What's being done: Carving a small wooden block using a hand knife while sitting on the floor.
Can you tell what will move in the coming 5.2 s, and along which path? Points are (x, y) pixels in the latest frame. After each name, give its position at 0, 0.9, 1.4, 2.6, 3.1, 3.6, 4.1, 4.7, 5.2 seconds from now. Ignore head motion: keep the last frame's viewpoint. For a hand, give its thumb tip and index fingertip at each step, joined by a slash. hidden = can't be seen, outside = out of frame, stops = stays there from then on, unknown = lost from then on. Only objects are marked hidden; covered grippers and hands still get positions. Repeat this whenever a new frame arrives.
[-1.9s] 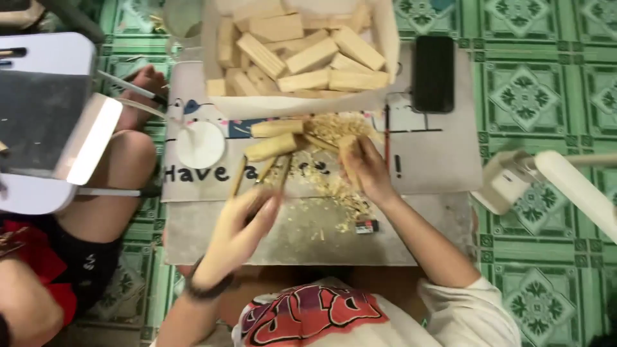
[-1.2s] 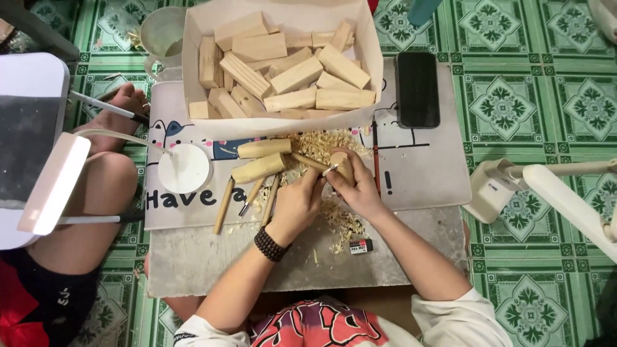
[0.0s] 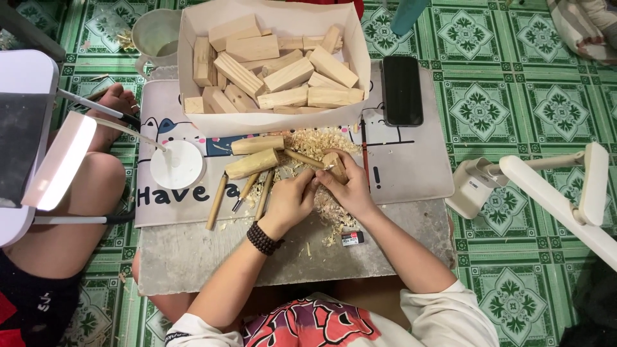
left hand: (317, 181)/(313, 185) (319, 182)/(316, 185) (325, 177)/(319, 180) (322, 178)/(318, 179) (322, 180)/(319, 178) (320, 180)/(320, 179) (318, 181)/(319, 181) (321, 181)/(321, 174) (317, 177)/(317, 169)
right hand: (319, 175)/(325, 158) (318, 167)/(325, 169) (322, 166)/(332, 157) (321, 172)/(331, 161) (324, 172)/(332, 161) (315, 171)/(336, 148) (320, 172)/(330, 159) (317, 172)/(337, 151) (319, 169)/(324, 158)

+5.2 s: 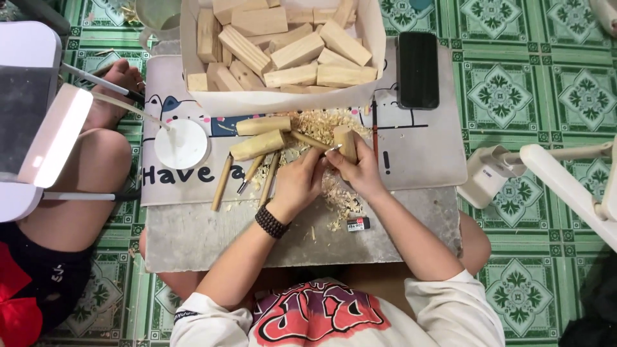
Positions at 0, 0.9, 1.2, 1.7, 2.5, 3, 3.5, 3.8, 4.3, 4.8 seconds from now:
left hand: (325, 161)/(326, 152) (328, 168)/(329, 162) (324, 165)/(324, 167) (324, 170)/(320, 174) (326, 166)/(323, 171) (329, 167)/(325, 167) (329, 164)/(322, 170) stops
right hand: (328, 153)/(334, 141) (333, 154)/(343, 153) (327, 150)/(335, 161) (329, 156)/(337, 148) (326, 150)/(332, 155) (330, 148)/(333, 153) (329, 154)/(338, 137) (329, 152)/(339, 141) (328, 150)/(336, 153) (329, 152)/(339, 140)

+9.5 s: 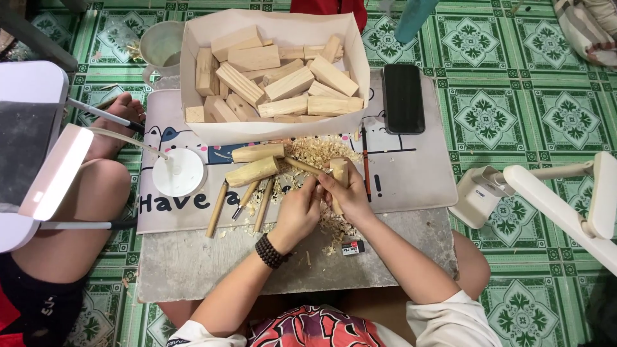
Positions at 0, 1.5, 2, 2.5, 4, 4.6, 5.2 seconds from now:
left hand: (322, 190)/(320, 195) (322, 192)/(320, 191) (316, 189)/(313, 190) (318, 191)/(312, 192) (319, 193)/(315, 195) (319, 191)/(313, 198) (310, 181)/(312, 192)

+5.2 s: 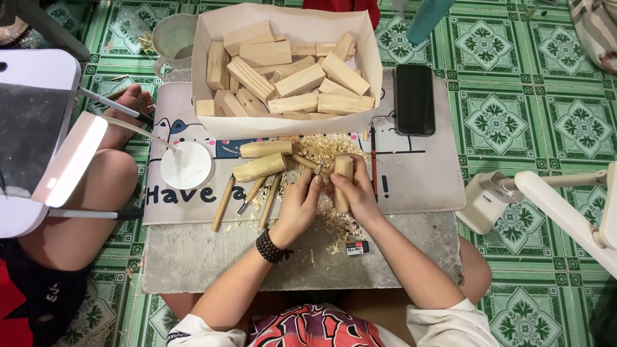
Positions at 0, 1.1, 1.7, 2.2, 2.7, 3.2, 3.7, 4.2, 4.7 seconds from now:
small partly carved wooden block: (342, 181) (344, 171) (343, 171) (345, 170) (344, 171) (345, 168) (344, 175) stops
left hand: (318, 177)/(320, 189) (326, 188)/(319, 194) (329, 187)/(321, 195) (330, 189)/(322, 196) (327, 187)/(321, 193) (329, 183)/(323, 190) (329, 185)/(319, 193) (327, 185)/(320, 193) (324, 181)/(319, 191)

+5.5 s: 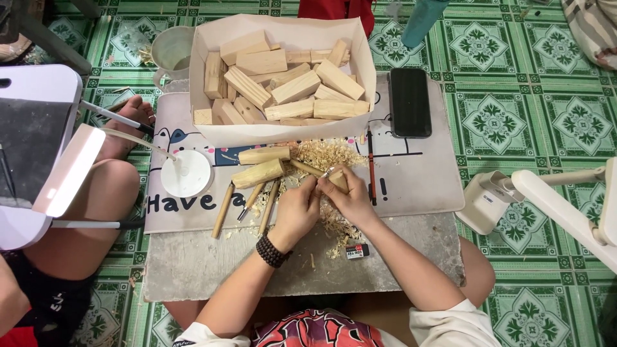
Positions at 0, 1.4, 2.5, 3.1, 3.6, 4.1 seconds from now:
right hand: (321, 180)/(326, 180) (325, 178)/(330, 173) (325, 176)/(331, 182) (328, 181)/(330, 166) stops

